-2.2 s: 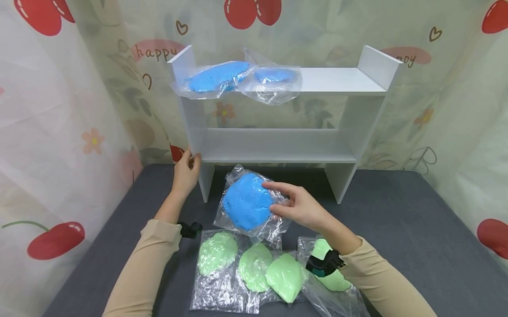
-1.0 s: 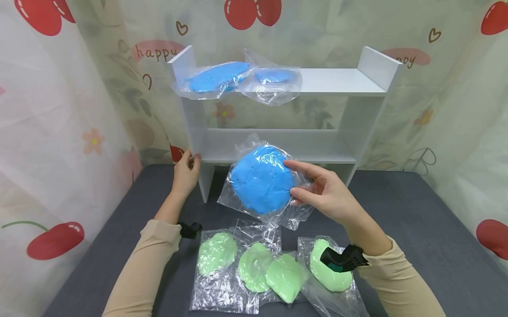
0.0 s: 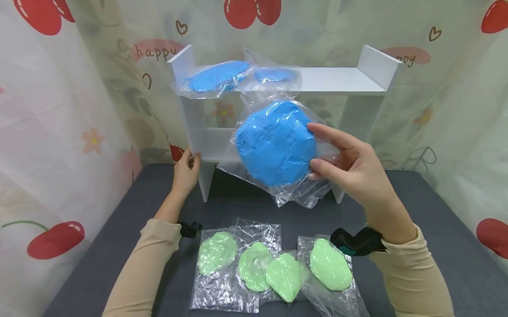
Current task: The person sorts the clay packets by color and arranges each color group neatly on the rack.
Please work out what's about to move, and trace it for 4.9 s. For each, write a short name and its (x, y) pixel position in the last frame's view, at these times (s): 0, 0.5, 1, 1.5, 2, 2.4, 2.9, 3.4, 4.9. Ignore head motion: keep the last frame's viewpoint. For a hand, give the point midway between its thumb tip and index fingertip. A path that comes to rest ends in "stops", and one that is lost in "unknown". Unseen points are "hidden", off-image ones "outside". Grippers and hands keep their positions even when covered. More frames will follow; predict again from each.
blue clay packet: (275, 144) (292, 117) (305, 91) (315, 75) (324, 65) (333, 61) (335, 65) (337, 69) (338, 74)
right hand: (309, 147) (327, 123) (340, 98) (346, 84) (350, 72) (354, 68) (354, 70) (350, 73) (362, 84)

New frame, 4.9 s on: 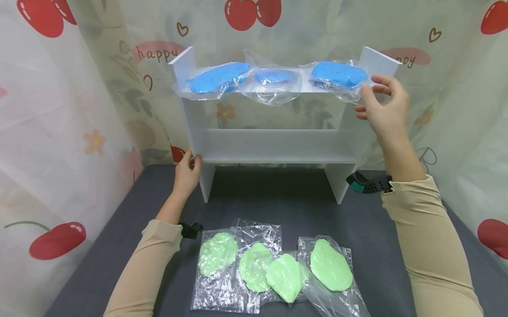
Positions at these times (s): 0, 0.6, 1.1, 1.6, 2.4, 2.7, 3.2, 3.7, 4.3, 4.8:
oval green clay packet: (331, 265) (331, 265) (331, 265) (331, 265) (331, 265) (331, 266) (331, 267) (329, 263) (327, 253) (322, 244)
right hand: (362, 85) (349, 112) (318, 153) (298, 205) (310, 239) (311, 243) (311, 243) (311, 241) (312, 236) (312, 228)

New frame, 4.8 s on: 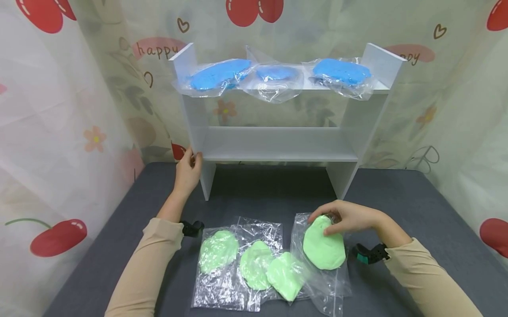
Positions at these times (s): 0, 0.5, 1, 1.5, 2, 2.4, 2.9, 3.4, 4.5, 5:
oval green clay packet: (324, 243) (314, 229) (304, 216) (296, 204) (289, 186) (283, 173) (276, 158) (265, 150) (250, 142) (245, 141)
right hand: (313, 226) (311, 210) (307, 200) (303, 190) (298, 175) (293, 164) (287, 151) (277, 143) (261, 136) (258, 131)

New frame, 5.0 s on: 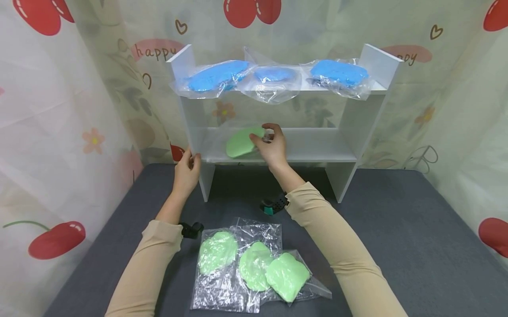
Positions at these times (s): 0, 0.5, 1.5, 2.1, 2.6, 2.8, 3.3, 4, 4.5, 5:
oval green clay packet: (244, 142) (234, 144) (225, 145) (233, 146) stops
right hand: (256, 131) (247, 135) (240, 145) (248, 140) (257, 148) (260, 156) (262, 197) (275, 235) (281, 249) (283, 256)

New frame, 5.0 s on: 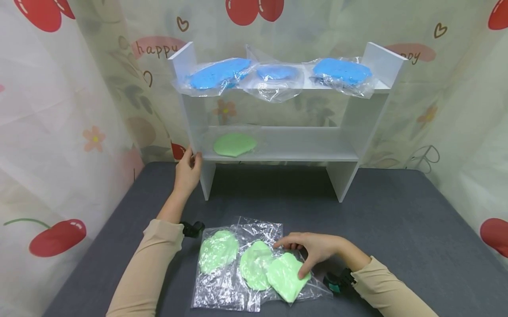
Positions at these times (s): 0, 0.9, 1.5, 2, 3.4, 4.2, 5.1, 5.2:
squarish green clay packet: (288, 276) (287, 278) (285, 272) (284, 264) (282, 221) (284, 193) (285, 169) (286, 167)
right hand: (284, 256) (281, 254) (281, 248) (282, 245) (288, 209) (294, 186) (296, 164) (296, 161)

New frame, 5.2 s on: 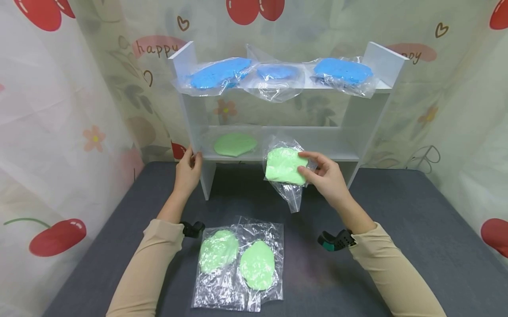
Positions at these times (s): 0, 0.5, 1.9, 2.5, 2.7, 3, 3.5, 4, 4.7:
squarish green clay packet: (287, 166) (289, 152) (275, 143) (267, 143) stops
right hand: (297, 161) (300, 148) (285, 142) (276, 142) (273, 143) (271, 143) (270, 144) (275, 143) (279, 151)

